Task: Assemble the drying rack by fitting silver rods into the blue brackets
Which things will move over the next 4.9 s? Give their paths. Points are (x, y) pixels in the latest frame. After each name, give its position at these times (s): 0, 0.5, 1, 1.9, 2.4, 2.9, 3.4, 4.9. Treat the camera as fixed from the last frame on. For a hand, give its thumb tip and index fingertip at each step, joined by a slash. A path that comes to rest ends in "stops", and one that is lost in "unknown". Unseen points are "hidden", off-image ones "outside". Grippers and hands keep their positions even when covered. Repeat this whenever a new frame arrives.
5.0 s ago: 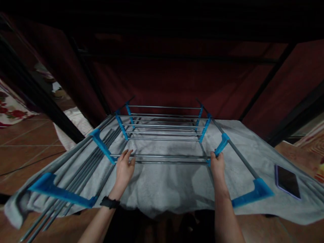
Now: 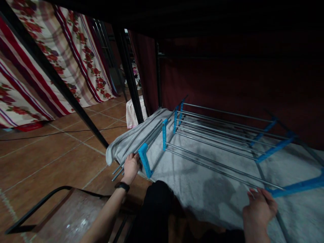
silver rod: hidden hidden hidden (151, 138) (142, 132) (130, 129) (197, 176) (223, 167)
left hand: (137, 161)/(140, 158) (138, 158)/(139, 158) (138, 157)/(138, 157) (138, 158)/(138, 154) (133, 156)/(132, 156) (129, 173)/(129, 173) (176, 193)/(176, 190) (189, 159)/(196, 156)
right hand: (256, 193)/(262, 193) (251, 191)/(257, 189) (249, 189)/(253, 187) (244, 188)/(249, 185) (244, 188)/(247, 184) (245, 187)/(246, 184) (245, 183)/(245, 179) (236, 172)/(235, 170)

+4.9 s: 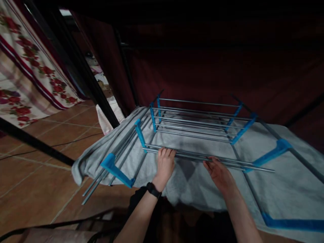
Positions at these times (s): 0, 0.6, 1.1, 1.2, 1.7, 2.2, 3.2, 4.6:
silver rod: (202, 159) (197, 149) (199, 150) (198, 150) (199, 149) (199, 148) stops
left hand: (171, 158)/(177, 153) (141, 148)/(137, 142) (144, 145)/(140, 137) (144, 145)/(140, 137) (144, 144)/(141, 137) (145, 143)/(144, 136) (145, 139)/(141, 134) (144, 139)/(142, 136)
right hand: (214, 160)/(213, 159) (200, 149)/(201, 148) (200, 150)/(202, 149) (201, 150)/(202, 149) (201, 149)/(202, 148) (200, 148)/(201, 148) (202, 144)/(201, 145) (196, 146)/(197, 145)

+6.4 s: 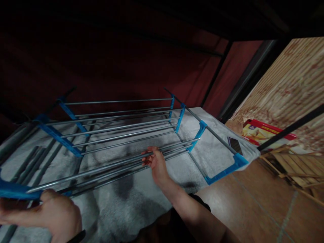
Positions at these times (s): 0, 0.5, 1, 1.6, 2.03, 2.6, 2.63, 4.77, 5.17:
right hand: (154, 149)/(149, 149) (153, 150)/(146, 153) (153, 149)/(146, 154) (155, 149)/(148, 152) (179, 143)/(175, 142) (186, 141)/(181, 142) (186, 141)/(181, 142) (193, 146)/(189, 144) (198, 143)/(199, 140)

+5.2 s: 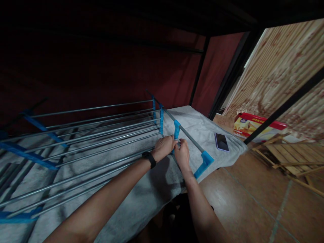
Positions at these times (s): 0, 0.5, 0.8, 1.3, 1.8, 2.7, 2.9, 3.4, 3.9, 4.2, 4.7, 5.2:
silver rod: (115, 163) (116, 161) (116, 160) (115, 160) (114, 160) (114, 160) (114, 161) (112, 162) (109, 164) stops
left hand: (177, 142)/(173, 142) (177, 140)/(173, 142) (175, 140)/(173, 141) (174, 139)/(172, 141) (173, 140)/(171, 142) (172, 141)/(172, 139) (171, 140)/(172, 139) (170, 144)/(173, 136) (136, 180)/(143, 165) (133, 186)/(139, 171) (130, 174)/(136, 163) (155, 160)/(159, 154)
right hand: (177, 144)/(178, 140) (174, 141)/(173, 139) stops

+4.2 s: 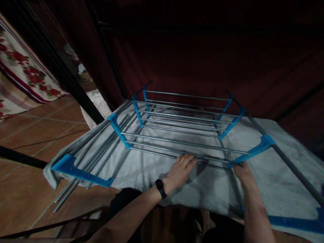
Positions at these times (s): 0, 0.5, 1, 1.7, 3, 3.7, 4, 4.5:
left hand: (188, 170)/(198, 162) (189, 159)/(197, 153) (214, 161)/(220, 158) (217, 161)/(226, 160) (231, 160)/(236, 160) (231, 160)/(234, 160) stops

